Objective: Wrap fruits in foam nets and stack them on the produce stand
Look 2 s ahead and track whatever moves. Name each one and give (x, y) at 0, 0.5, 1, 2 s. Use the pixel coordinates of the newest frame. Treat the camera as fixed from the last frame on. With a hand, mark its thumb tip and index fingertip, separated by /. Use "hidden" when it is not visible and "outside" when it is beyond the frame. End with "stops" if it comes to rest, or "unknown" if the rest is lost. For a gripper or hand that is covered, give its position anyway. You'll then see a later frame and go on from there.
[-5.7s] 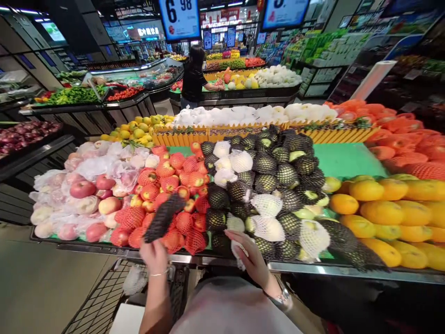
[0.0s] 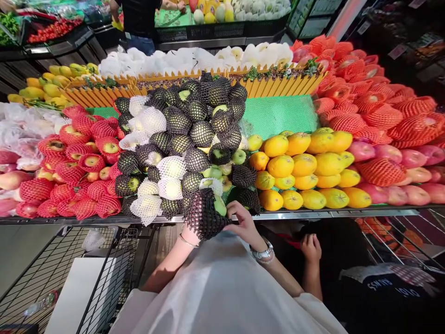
black foam net: (206, 215) (218, 214) (242, 196) (235, 197)
green apple: (219, 206) (225, 207) (242, 198) (236, 198)
right hand: (220, 227)/(228, 221) (240, 211)/(251, 208) (252, 201)/(256, 187) (233, 210)/(230, 185)

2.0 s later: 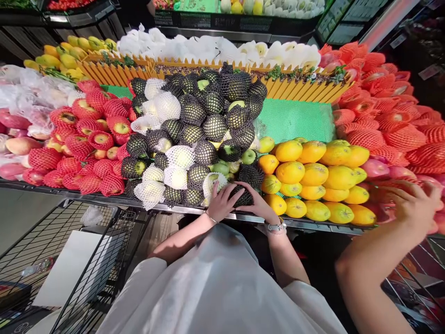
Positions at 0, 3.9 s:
left hand: (240, 203)/(243, 189) (145, 206)/(145, 207)
right hand: (236, 208)/(237, 183) (167, 192)/(167, 192)

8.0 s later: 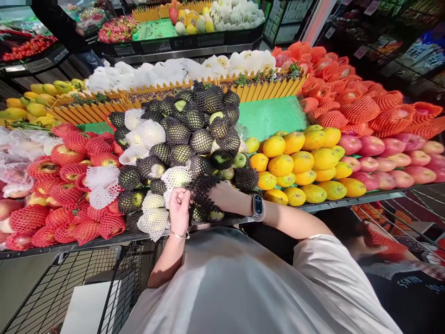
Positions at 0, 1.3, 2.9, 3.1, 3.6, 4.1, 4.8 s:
black foam net: (202, 192) (179, 197) (206, 202) (206, 203) (237, 212) (243, 193) (242, 188)
green apple: hidden (183, 203) (209, 198) (209, 198) (238, 210) (241, 196) (242, 190)
white foam net: (104, 196) (104, 196) (104, 196) (104, 196) (104, 196) (104, 196) (100, 205)
left hand: (190, 190)/(187, 195) (171, 209)/(169, 192) (181, 206)/(189, 197) (188, 220)/(173, 197) (242, 219)/(231, 196) (172, 202)/(163, 190) (98, 218)/(95, 209)
right hand: (213, 199)/(210, 201) (196, 213)/(182, 200) (197, 213)/(216, 181) (199, 217)/(216, 184) (247, 239)/(257, 193) (239, 201)/(241, 186) (243, 203)/(239, 194)

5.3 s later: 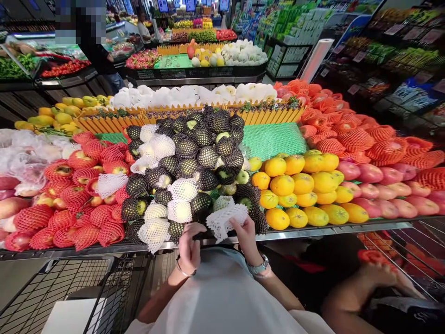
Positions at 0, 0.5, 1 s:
white foam net: (227, 221) (216, 226) hidden
left hand: (199, 237)/(200, 224) (209, 235)/(211, 230) unknown
right hand: (229, 217)/(228, 212) (229, 225)/(231, 223) (224, 183)/(214, 169)

